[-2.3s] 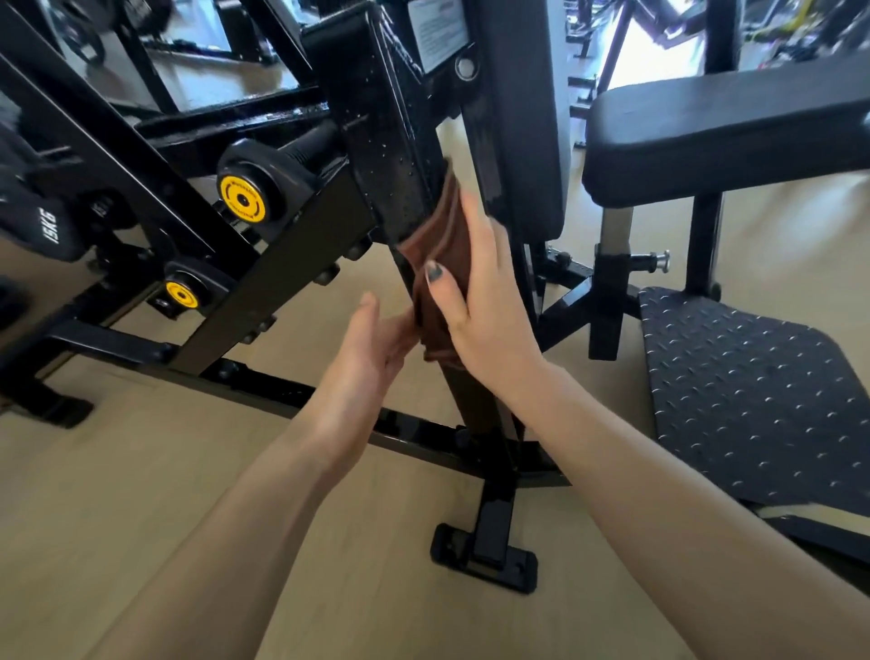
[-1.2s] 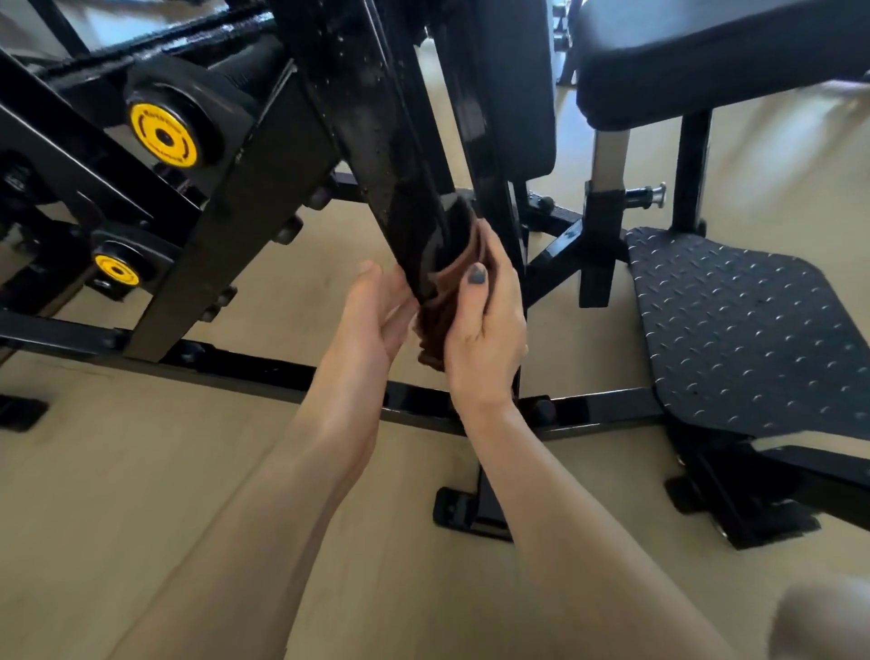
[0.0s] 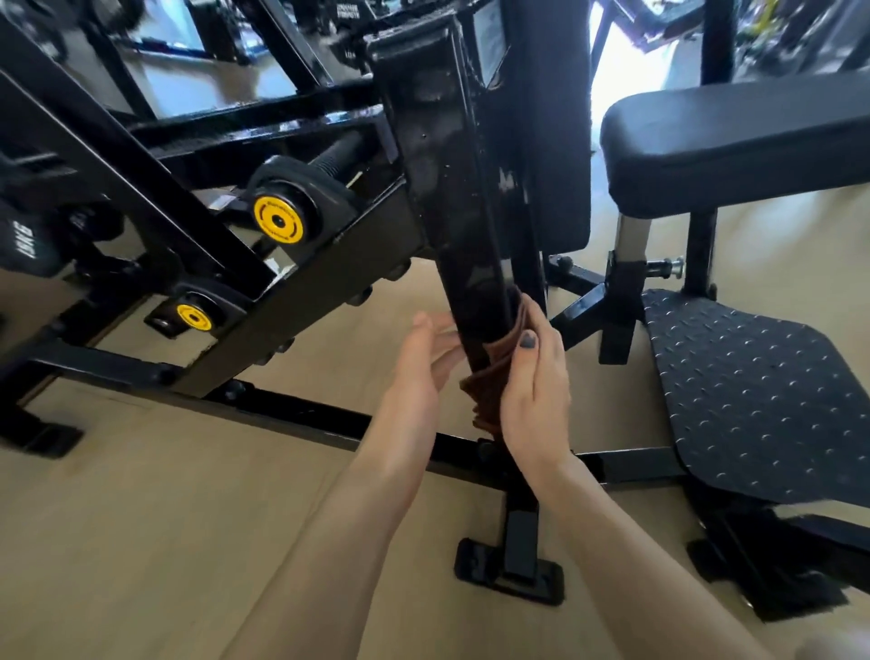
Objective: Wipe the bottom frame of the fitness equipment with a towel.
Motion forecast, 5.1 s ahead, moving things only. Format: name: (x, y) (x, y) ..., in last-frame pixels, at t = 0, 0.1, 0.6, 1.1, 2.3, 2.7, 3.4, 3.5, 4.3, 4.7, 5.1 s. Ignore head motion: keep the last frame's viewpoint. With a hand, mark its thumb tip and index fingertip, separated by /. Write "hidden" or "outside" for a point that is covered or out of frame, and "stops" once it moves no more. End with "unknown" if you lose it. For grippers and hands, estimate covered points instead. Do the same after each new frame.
brown towel: (495, 370) (486, 317) (489, 305) (461, 206) (466, 227) (459, 203) (495, 439) (467, 434) (431, 358) (456, 402) (458, 370)
left hand: (419, 319)/(477, 316) (416, 318)/(477, 314) (403, 316)/(477, 317) (398, 314)/(474, 319) (396, 317)/(472, 321) (384, 318)/(453, 312) (401, 407)/(420, 414) (433, 403)/(447, 409) (431, 316)/(435, 300) (454, 370)/(468, 350) (459, 351)/(459, 306)
right hand: (525, 335)/(524, 299) (519, 280)/(523, 241) (472, 315)/(516, 258) (446, 236)/(484, 167) (464, 239)/(483, 175) (460, 218)/(483, 138) (494, 454)/(473, 392) (462, 458)/(431, 393) (472, 299)/(509, 258) (466, 291)/(507, 235) (507, 441)/(518, 348)

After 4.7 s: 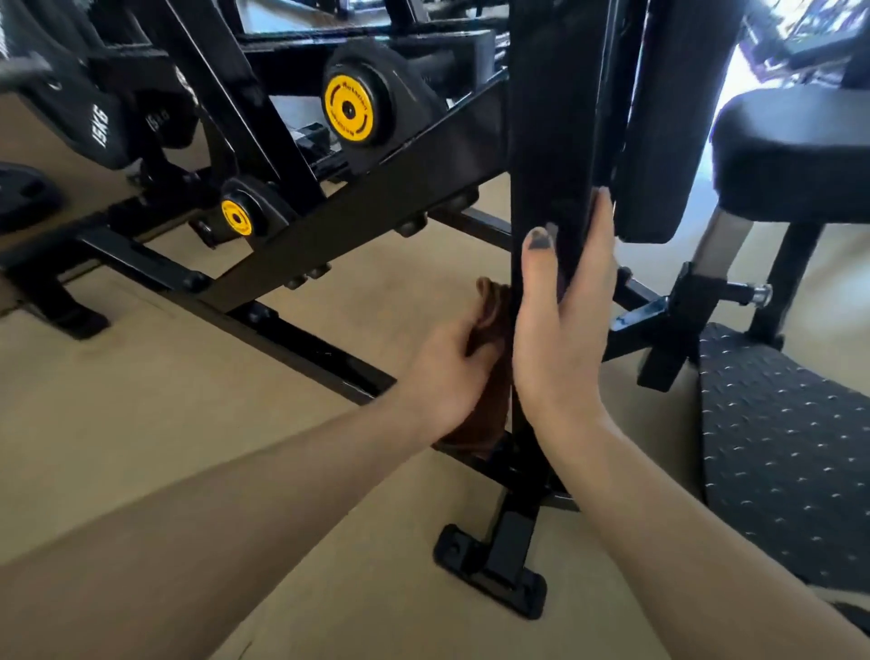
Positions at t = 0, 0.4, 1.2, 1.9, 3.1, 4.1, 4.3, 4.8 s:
brown towel: (485, 367) (497, 333) (502, 380) (499, 370) (431, 409) (316, 347) (298, 335) (351, 362)
left hand: (492, 332)/(513, 314) (503, 313)/(516, 263) (498, 411)/(508, 350) (482, 406)/(511, 345) (417, 426)/(466, 406) (294, 364)/(338, 341) (296, 357)/(331, 327) (329, 375)/(374, 354)
right hand: (537, 231)/(596, 187) (532, 422)/(570, 325) (487, 421)/(548, 296) (449, 442)/(454, 436) (468, 460)/(480, 416) (465, 461)/(468, 390) stops

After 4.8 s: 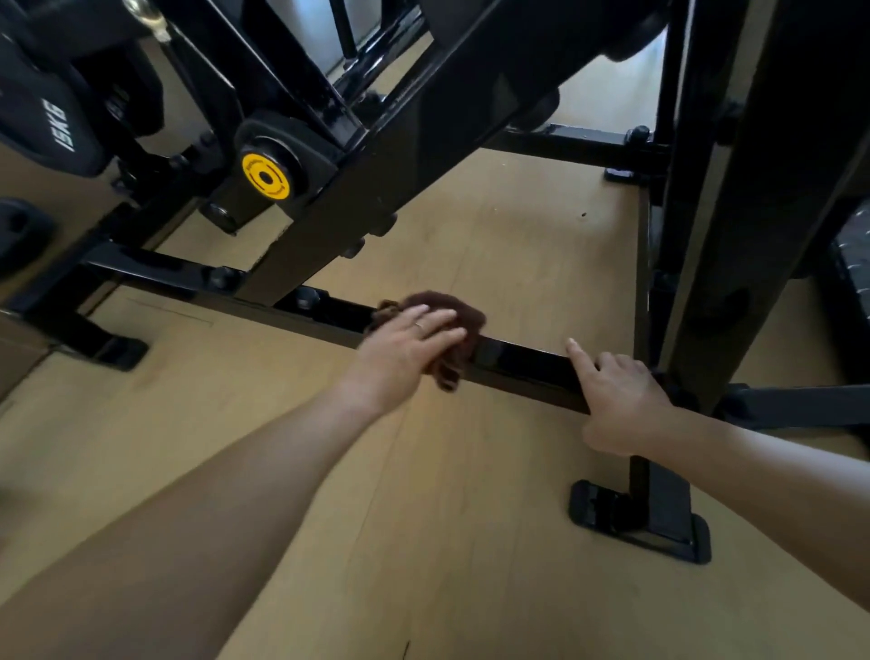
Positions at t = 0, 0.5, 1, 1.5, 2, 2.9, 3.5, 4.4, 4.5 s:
brown towel: (432, 332) (512, 361) (402, 322) (484, 352) (347, 340) (500, 403) (455, 367) (505, 381) (553, 402)
left hand: (411, 352)/(457, 316) (511, 394)/(555, 351) (408, 342)/(439, 296) (462, 376)/(508, 343) (315, 342)/(323, 325) (474, 390)/(470, 364) (469, 376)/(444, 346) (508, 376)/(479, 358) (549, 389)/(529, 369)
right hand: (588, 418)/(574, 328) (577, 420)/(578, 326) (588, 413)/(587, 319) (585, 419)/(567, 325) (575, 418)/(558, 335) (562, 419)/(557, 338) (580, 418)/(566, 333) (598, 412)/(577, 330) (587, 413)/(575, 329)

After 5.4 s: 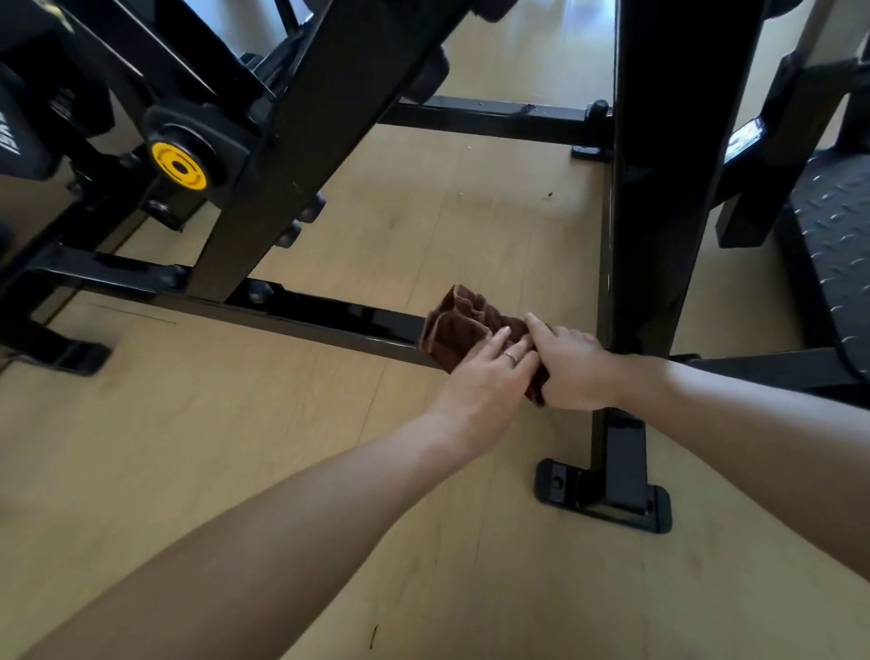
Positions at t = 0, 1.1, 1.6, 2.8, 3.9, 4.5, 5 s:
brown towel: (473, 336) (433, 347) outside outside outside outside outside
left hand: (504, 380)/(534, 338) (395, 269)/(416, 252) outside outside outside outside outside
right hand: (542, 387)/(530, 305) (502, 353)/(459, 259) outside outside outside outside unknown

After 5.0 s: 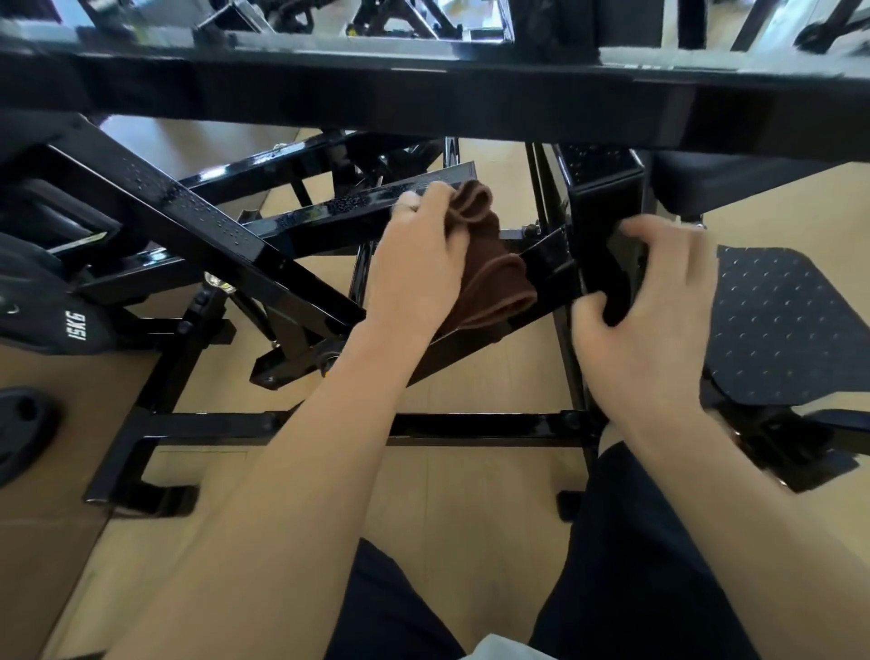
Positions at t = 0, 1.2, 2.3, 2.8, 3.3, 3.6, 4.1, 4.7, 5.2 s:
brown towel: (484, 265) (445, 357) (406, 360) (408, 358) (393, 354) (321, 345) (320, 346) (316, 367) (294, 400)
left hand: (458, 212)/(453, 202) (434, 312)/(437, 280) (414, 368)/(390, 322) (399, 344)/(396, 328) (403, 356)/(386, 322) (331, 350)/(334, 327) (349, 340)/(345, 331) (308, 353)/(297, 350) (300, 402)/(292, 387)
right hand: (600, 301)/(627, 231) (466, 346)/(479, 248) (459, 346)/(475, 255) (461, 337)/(471, 257) (383, 308)/(408, 304) (396, 302)/(408, 301) (393, 291)/(398, 277) (335, 363)/(358, 331) (340, 365)/(366, 341)

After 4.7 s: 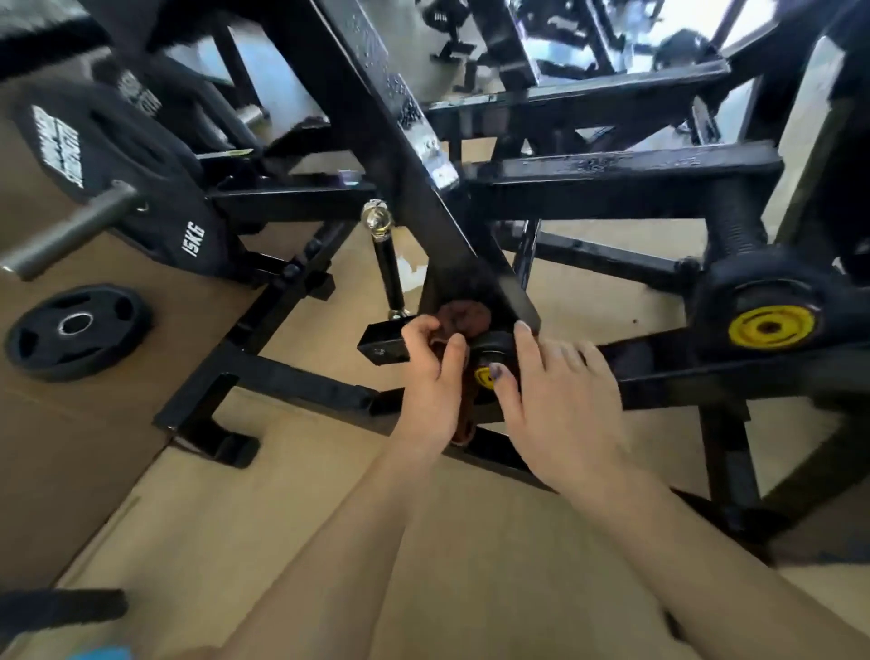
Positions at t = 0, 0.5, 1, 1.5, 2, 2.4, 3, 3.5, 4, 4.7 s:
brown towel: (461, 357) (403, 385) (388, 392) (418, 384) (416, 404) (378, 408) (392, 405) (431, 400) (449, 436) (382, 326)
left hand: (455, 337)/(446, 330) (409, 389)/(406, 370) (404, 390)/(404, 375) (431, 389)/(429, 369) (441, 395)/(432, 377) (381, 407)/(373, 393) (404, 385)/(396, 378) (459, 393)/(464, 380) (453, 399)/(463, 389) (407, 325)/(415, 302)
right hand: (501, 361)/(525, 327) (499, 365)/(527, 343) (495, 355)/(534, 337) (494, 354)/(536, 336) (495, 354)/(535, 335) (495, 355)/(533, 336) (496, 356)/(535, 335) (494, 357)/(533, 342) (504, 375)/(529, 339) (447, 318)/(475, 272)

